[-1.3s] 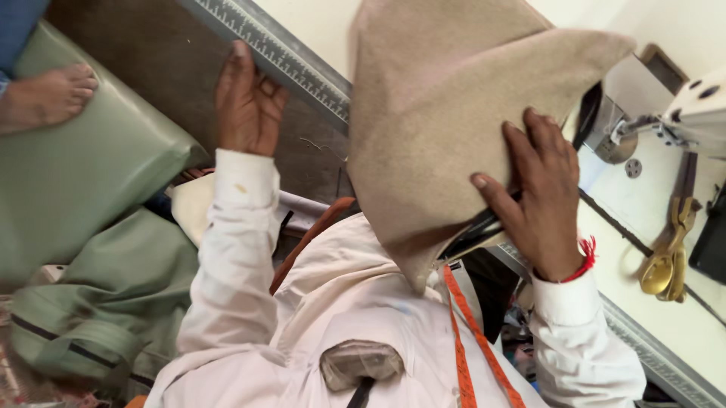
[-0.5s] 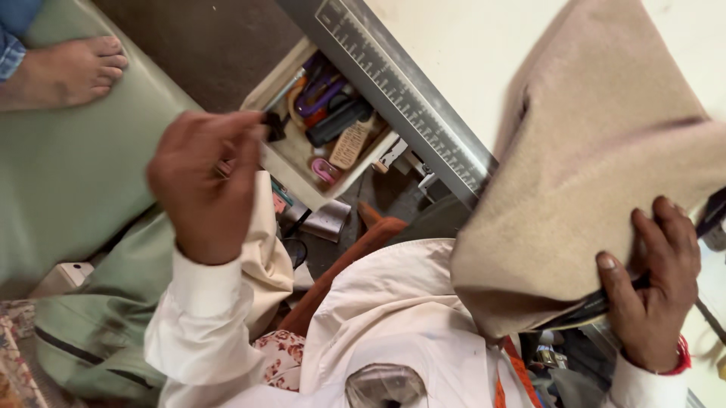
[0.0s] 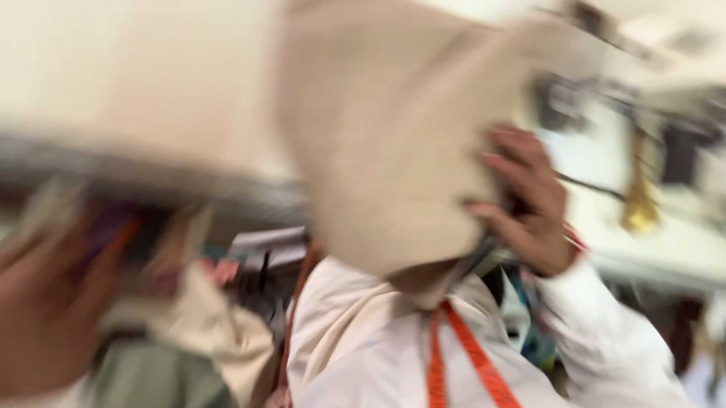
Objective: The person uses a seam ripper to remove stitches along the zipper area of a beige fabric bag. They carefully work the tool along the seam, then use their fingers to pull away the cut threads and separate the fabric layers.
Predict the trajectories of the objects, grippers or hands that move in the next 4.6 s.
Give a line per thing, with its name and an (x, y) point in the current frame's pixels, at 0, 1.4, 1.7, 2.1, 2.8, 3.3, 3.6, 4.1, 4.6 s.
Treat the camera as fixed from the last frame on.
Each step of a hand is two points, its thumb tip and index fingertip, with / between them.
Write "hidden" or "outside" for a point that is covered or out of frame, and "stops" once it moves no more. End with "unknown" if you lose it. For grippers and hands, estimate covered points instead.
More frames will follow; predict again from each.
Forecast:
beige fabric zipper bag: (403, 142) (444, 64) (451, 55) (459, 50) (468, 54) (473, 50) (485, 50) (505, 70) (514, 137)
purple-handled thread snips: (105, 227) (487, 169) (486, 201) (498, 196) (482, 180) (488, 180) (475, 177) (470, 182) (338, 299)
left hand: (180, 182)/(167, 184) (553, 78)/(560, 71) (545, 96)/(553, 78) (542, 107)/(555, 92) (521, 131)/(549, 92) (511, 133)/(556, 94) (515, 131)/(559, 90) (537, 132)/(544, 122) (512, 236)/(513, 212)
right hand: (466, 208)/(483, 152) (506, 152)/(514, 166) (509, 175)/(516, 149) (514, 181)/(518, 160) (518, 174)/(516, 147) (525, 172)/(518, 144) (527, 174)/(521, 144) (527, 184)/(523, 161) (483, 268)/(491, 253)

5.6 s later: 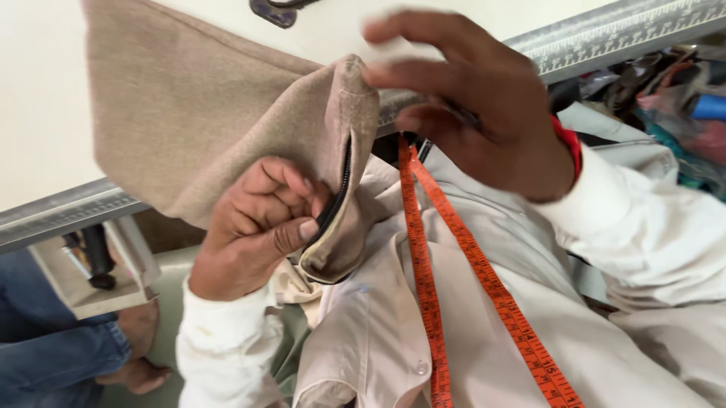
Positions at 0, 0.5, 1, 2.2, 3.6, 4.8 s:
beige fabric zipper bag: (233, 125) (244, 128) (260, 134) (267, 119) (269, 116) (267, 124)
purple-handled thread snips: (459, 113) (412, 50) (464, 50) (434, 179) (422, 172) (432, 170)
left hand: (308, 227)/(305, 193) (310, 226)/(321, 203) (357, 236)/(362, 210) (375, 179)/(388, 174) stops
right hand: (397, 113)/(379, 80) (338, 114)/(329, 54) (386, 105)/(380, 53) (420, 194)/(411, 165) (414, 185)/(408, 159) (397, 178)/(396, 173)

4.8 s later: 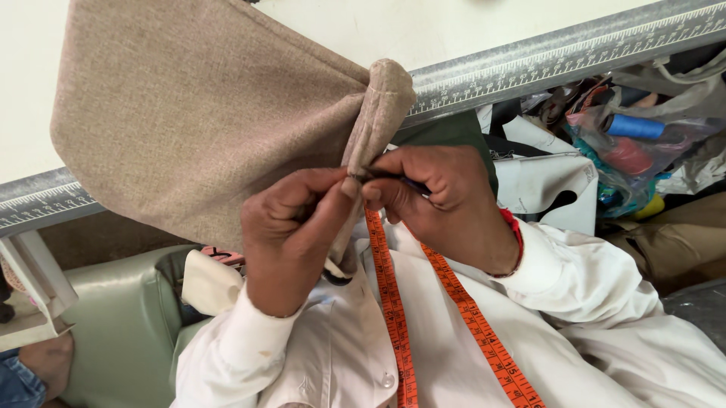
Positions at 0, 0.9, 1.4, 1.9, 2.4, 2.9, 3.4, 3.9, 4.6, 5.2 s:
beige fabric zipper bag: (227, 125) (210, 120) (211, 120) (210, 119) (213, 122) (211, 125) (199, 111) stops
purple-handled thread snips: (397, 179) (394, 188) (393, 187) (381, 182) (378, 184) (373, 180) (380, 149) (388, 133) (364, 185) (363, 186)
left hand: (346, 189)/(349, 181) (335, 191)/(349, 180) (336, 192)/(350, 181) (337, 192)/(348, 182) (334, 190)/(351, 182) (340, 190)/(351, 180) (328, 189)/(338, 177) (348, 206)/(347, 187) (331, 191)/(342, 181) (330, 194)/(341, 182)
right hand: (363, 186)/(362, 181) (377, 201)/(369, 182) (378, 199)/(369, 180) (377, 197)/(371, 177) (372, 195)/(371, 177) (365, 191)/(369, 173) (357, 173)/(360, 166) (353, 156)/(383, 165) (368, 203)/(365, 183) (366, 203)/(364, 184)

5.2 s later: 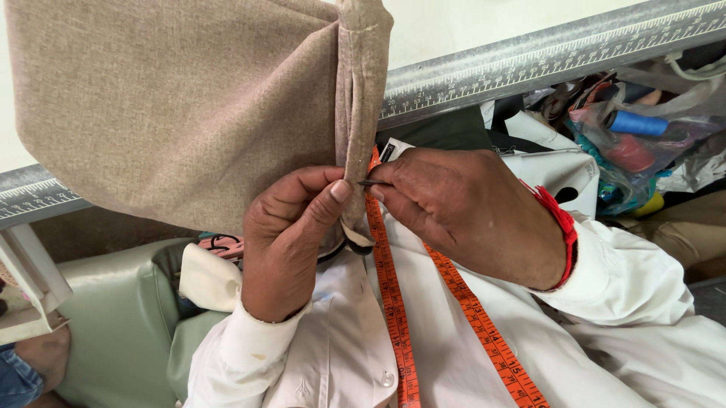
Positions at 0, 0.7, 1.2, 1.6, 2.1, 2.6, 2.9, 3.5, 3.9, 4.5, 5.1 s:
beige fabric zipper bag: (202, 104) (201, 105) (206, 106) (197, 102) (194, 81) (199, 82) (197, 83) (198, 84) stops
purple-handled thread snips: (374, 182) (374, 183) (371, 182) (411, 164) (409, 126) (377, 180) (377, 174) (381, 173) (381, 175) stops
left hand: (337, 190)/(349, 178) (339, 190)/(350, 178) (344, 190)/(354, 177) (348, 190)/(351, 182) (350, 207)/(343, 195) (337, 191)/(349, 175) (339, 193)/(353, 179) (344, 193)/(355, 181) (349, 188)/(356, 184) (345, 188)/(352, 184) (353, 196)/(357, 194)
right hand: (377, 201)/(374, 181) (378, 204)/(374, 178) (371, 196)/(372, 178) (364, 175)/(385, 176) (359, 145)/(389, 147) (381, 196)/(381, 186) (375, 194)/(380, 178) (376, 191)/(372, 170) (376, 195)/(374, 169) (372, 195)/(377, 173) (361, 201)/(373, 176)

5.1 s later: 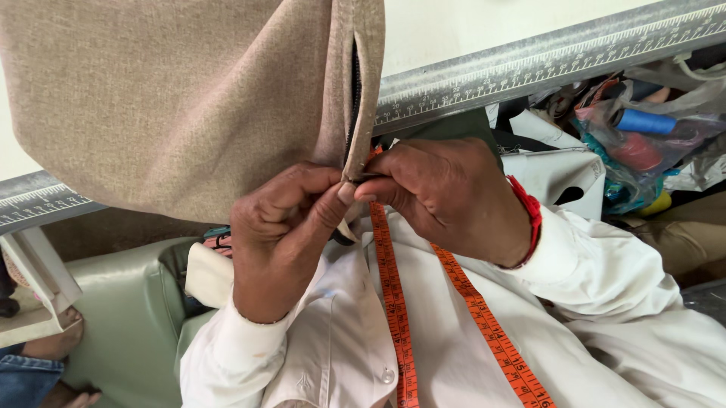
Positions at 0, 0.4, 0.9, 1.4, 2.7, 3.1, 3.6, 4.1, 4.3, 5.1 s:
beige fabric zipper bag: (198, 91) (197, 86) (192, 80) (199, 83) (191, 85) (244, 117) (230, 103) (262, 121) (265, 151) (231, 68)
purple-handled thread snips: (374, 177) (401, 151) (400, 124) hidden (371, 174) (375, 169) (412, 163) (432, 148) (433, 167) (393, 157)
left hand: (349, 194)/(352, 191) (356, 190)/(353, 193) (332, 198)/(339, 169) (334, 175)/(342, 169) (329, 181)/(343, 171) (363, 181)/(371, 175) (364, 206)/(349, 161) (357, 221)/(373, 188) (376, 218)/(375, 189) (347, 162)/(353, 135)
right hand: (356, 197)/(367, 173) (361, 182)/(373, 170) (351, 145)/(391, 153) (385, 189)/(372, 180) (366, 191)/(366, 170) (368, 187)/(385, 179) (369, 170)/(390, 171) (392, 152)/(412, 165) (386, 171)/(421, 180) (395, 172)/(388, 150)

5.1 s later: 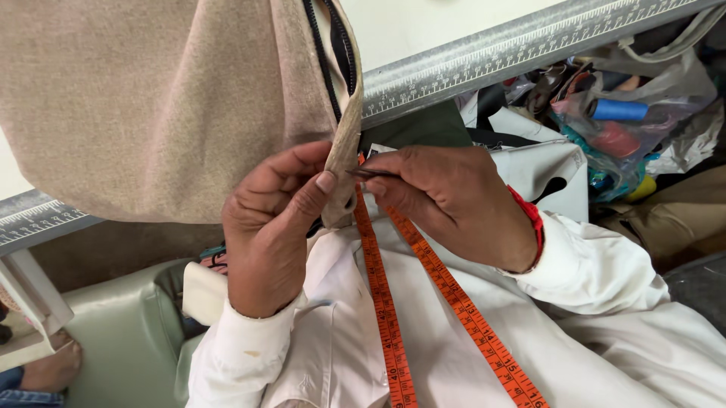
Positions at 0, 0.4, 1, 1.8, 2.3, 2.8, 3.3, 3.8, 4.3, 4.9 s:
beige fabric zipper bag: (181, 91) (178, 85) (180, 78) (180, 76) (188, 73) (187, 70) (175, 76) (175, 78) (174, 78) (181, 81)
purple-handled thread snips: (372, 173) (366, 164) (368, 163) (368, 169) (376, 144) (393, 122) (372, 178) stops
left hand: (322, 182)/(327, 152) (324, 177)/(321, 147) (325, 180)/(322, 151) (329, 178)/(330, 159) (345, 167)/(347, 149) (348, 193)/(340, 162) (327, 176)/(338, 169) (327, 178)/(337, 169) (327, 177)/(339, 168) (331, 176)/(347, 165)
right hand: (375, 189)/(366, 166) (368, 180)/(359, 159) (372, 179)/(361, 155) (372, 181)/(359, 162) (358, 158)/(368, 151) (353, 141)/(384, 155) (377, 193)/(369, 179) (374, 191)/(363, 173) (375, 189)/(373, 178) (366, 188)/(355, 169)

